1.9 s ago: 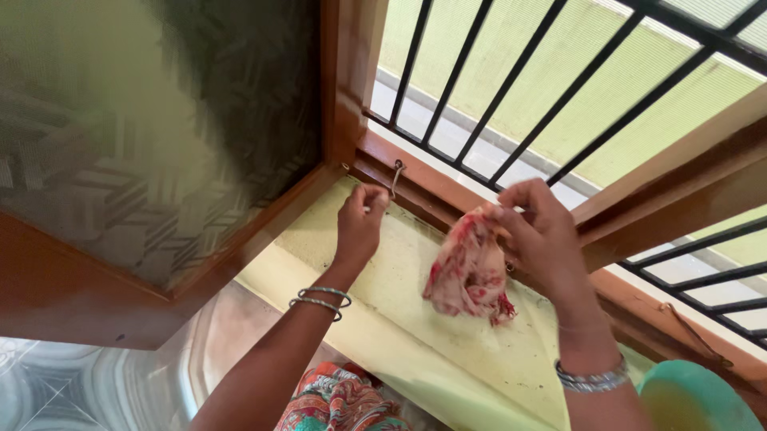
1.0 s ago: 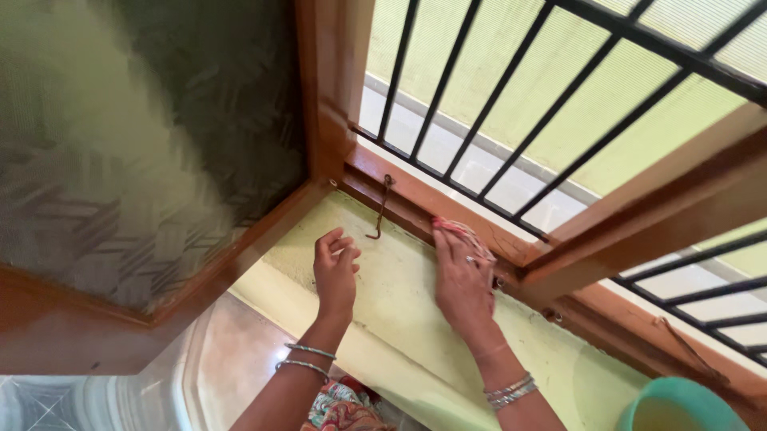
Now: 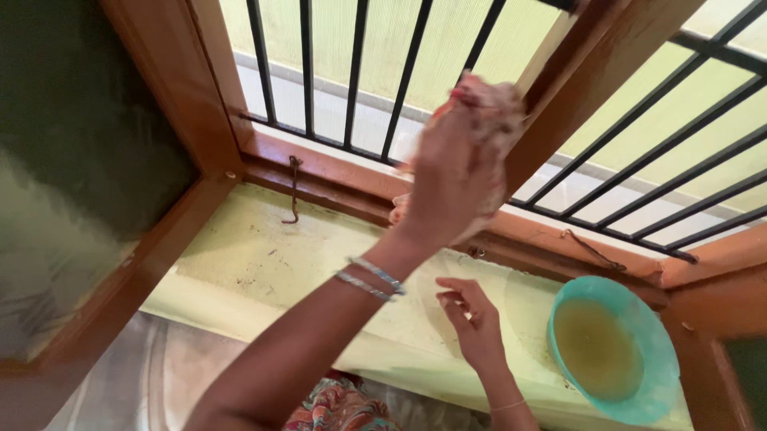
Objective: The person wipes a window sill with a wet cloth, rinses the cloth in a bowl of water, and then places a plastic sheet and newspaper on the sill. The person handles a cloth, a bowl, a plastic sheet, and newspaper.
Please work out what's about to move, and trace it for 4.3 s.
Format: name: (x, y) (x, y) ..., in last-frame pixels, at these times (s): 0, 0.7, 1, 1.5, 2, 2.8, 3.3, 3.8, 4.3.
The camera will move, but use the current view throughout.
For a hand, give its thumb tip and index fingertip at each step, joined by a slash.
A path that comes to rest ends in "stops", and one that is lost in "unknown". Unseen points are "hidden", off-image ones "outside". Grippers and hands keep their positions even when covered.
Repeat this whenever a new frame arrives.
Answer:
pink and red patterned cloth: (479, 132) (440, 249) (428, 251) (394, 240) (397, 215) (398, 225) (379, 229) (360, 244) (392, 231)
left hand: (494, 139)/(488, 127) (439, 256)/(446, 239) (436, 246)/(433, 241) (408, 226)/(395, 213) (432, 234)/(432, 208) (419, 246)/(429, 227) (371, 233)/(371, 215) (347, 233)/(343, 207) (269, 262)/(272, 259)
right hand: (444, 300)/(440, 284) (457, 326)/(450, 316) (452, 308)/(444, 301) (453, 308)/(445, 299) (450, 304)/(442, 293) (449, 298)/(442, 288) (455, 294)/(447, 285) (399, 289)/(405, 252) (422, 226)/(414, 204)

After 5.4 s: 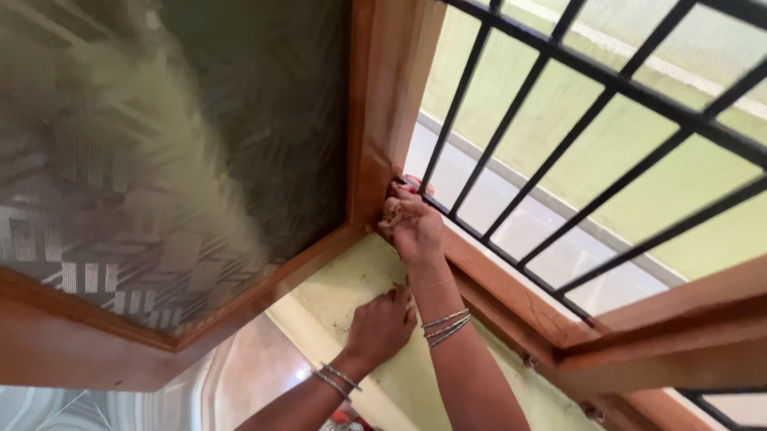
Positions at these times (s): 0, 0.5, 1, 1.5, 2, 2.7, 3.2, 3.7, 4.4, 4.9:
pink and red patterned cloth: (404, 198) (456, 200) (417, 167) (434, 194) (435, 207) (450, 232) (492, 253) (494, 266) (521, 284) (521, 284)
left hand: (409, 309)/(403, 297) (410, 294)/(403, 289) stops
right hand: (404, 201)/(396, 183) (453, 201)/(457, 179) (389, 190)/(403, 155) (422, 222)/(422, 191) (433, 227)/(427, 203) (464, 235)/(464, 213) (502, 265)/(514, 227) (513, 291)/(518, 248) (523, 300)/(577, 272) (526, 303)/(563, 275)

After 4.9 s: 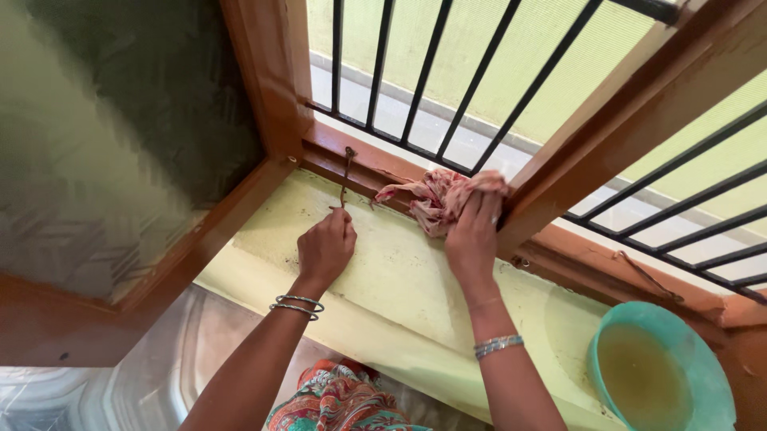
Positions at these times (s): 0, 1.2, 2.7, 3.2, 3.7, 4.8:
pink and red patterned cloth: (446, 199) (614, 100) (586, 250) (556, 210) (545, 238) (478, 245)
left hand: (350, 225)/(345, 221) (350, 219)/(347, 214) (348, 223)/(346, 218) (348, 222)/(345, 219) (352, 219)/(348, 213) (474, 273)/(497, 239)
right hand: (452, 216)/(479, 183) (674, 41)/(687, 35) (628, 248)/(635, 227) (543, 212)/(569, 192) (515, 258)/(524, 251) (517, 374)/(517, 359)

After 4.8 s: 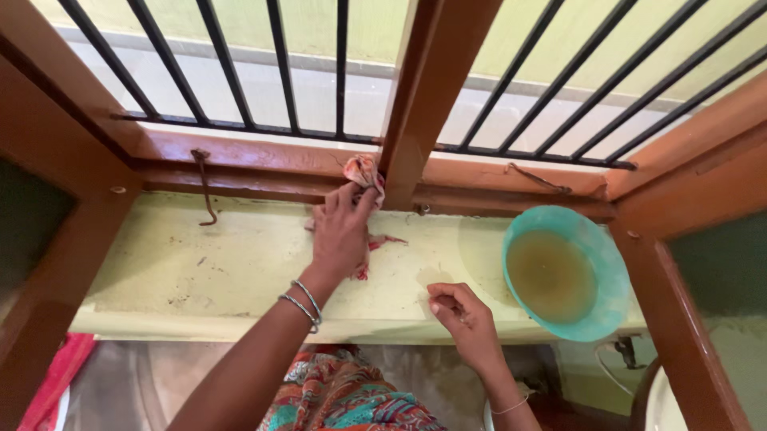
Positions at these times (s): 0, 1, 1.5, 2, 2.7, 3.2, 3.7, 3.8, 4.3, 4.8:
pink and red patterned cloth: (360, 204) (253, 235) (461, 256) (443, 256) (458, 245) (470, 237) (548, 227) (566, 229) (576, 268) (555, 229)
teal plastic bowl: (564, 272) (564, 272) (564, 272) (554, 256) (502, 246) (375, 259) (365, 260) (373, 250) stops
left hand: (368, 231)/(372, 192) (260, 260)/(257, 230) (465, 285)/(473, 258) (507, 258)/(486, 243) (437, 261)/(436, 235) (330, 293)/(322, 268) (295, 275)/(279, 261) (290, 274)/(267, 255) (308, 267)/(274, 227) (297, 276)/(271, 240)
right hand: (433, 304)/(430, 290) (446, 312)/(439, 302) (470, 330)/(468, 309) (522, 364)/(519, 351) (511, 329)/(510, 321) (430, 270)/(438, 232) (528, 242)/(527, 223) (557, 233)/(563, 213) (556, 271)/(578, 257) (517, 209)/(545, 207)

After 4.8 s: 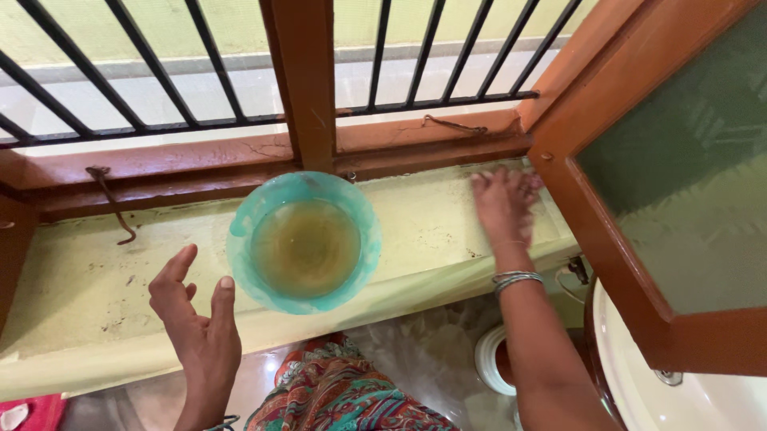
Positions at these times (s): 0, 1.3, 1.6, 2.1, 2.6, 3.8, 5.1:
pink and red patterned cloth: (513, 192) (543, 233) (507, 232) (422, 229) (501, 214) (493, 156) (359, 163)
teal plastic bowl: (304, 242) (304, 242) (302, 255) (305, 264) (292, 250) (322, 263) (279, 279)
left hand: (228, 284)/(192, 251) (242, 293)/(208, 268) (262, 289)/(256, 272) (278, 298)/(277, 280) (255, 289)/(254, 273) (268, 279)/(263, 262) (225, 291)/(234, 285)
right hand: (472, 177)/(501, 171) (526, 235)/(556, 218) (462, 234)/(477, 219) (405, 258)/(396, 231) (468, 221)/(467, 200) (507, 179)/(495, 157) (357, 187)/(341, 167)

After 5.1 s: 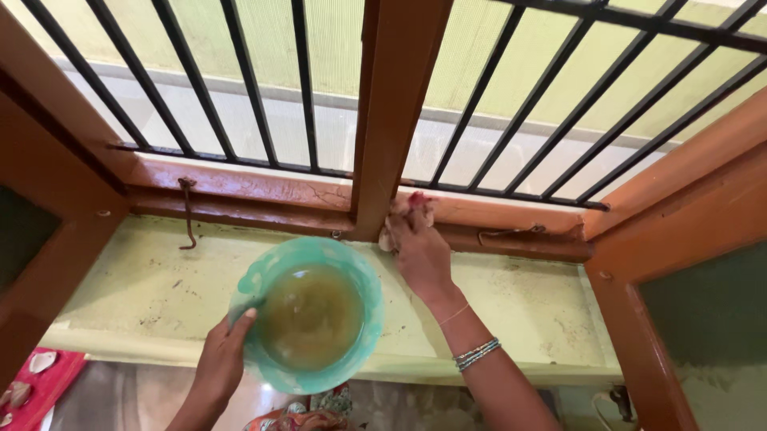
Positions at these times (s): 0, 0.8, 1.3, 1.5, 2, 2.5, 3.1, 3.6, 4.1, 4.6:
pink and red patterned cloth: (407, 215) (465, 269) (435, 235) (428, 228) (474, 260) (434, 268) (442, 262) (440, 274) (444, 270) (526, 286)
left hand: (250, 310)/(259, 305) (242, 322)/(252, 311) (211, 318)/(226, 303) (219, 308)/(234, 292) (229, 301)/(239, 285) (223, 312)/(232, 293) (227, 308)/(233, 289) (213, 318)/(212, 296) (277, 307)/(269, 270) (421, 223)/(427, 203)
right hand: (400, 238)/(389, 216) (479, 251)/(469, 232) (401, 235)/(400, 203) (406, 249)/(396, 216) (513, 243)/(505, 223) (390, 233)/(401, 222) (404, 246)/(393, 223) (415, 246)/(406, 225) (410, 267)/(395, 236) (561, 258)/(589, 250)

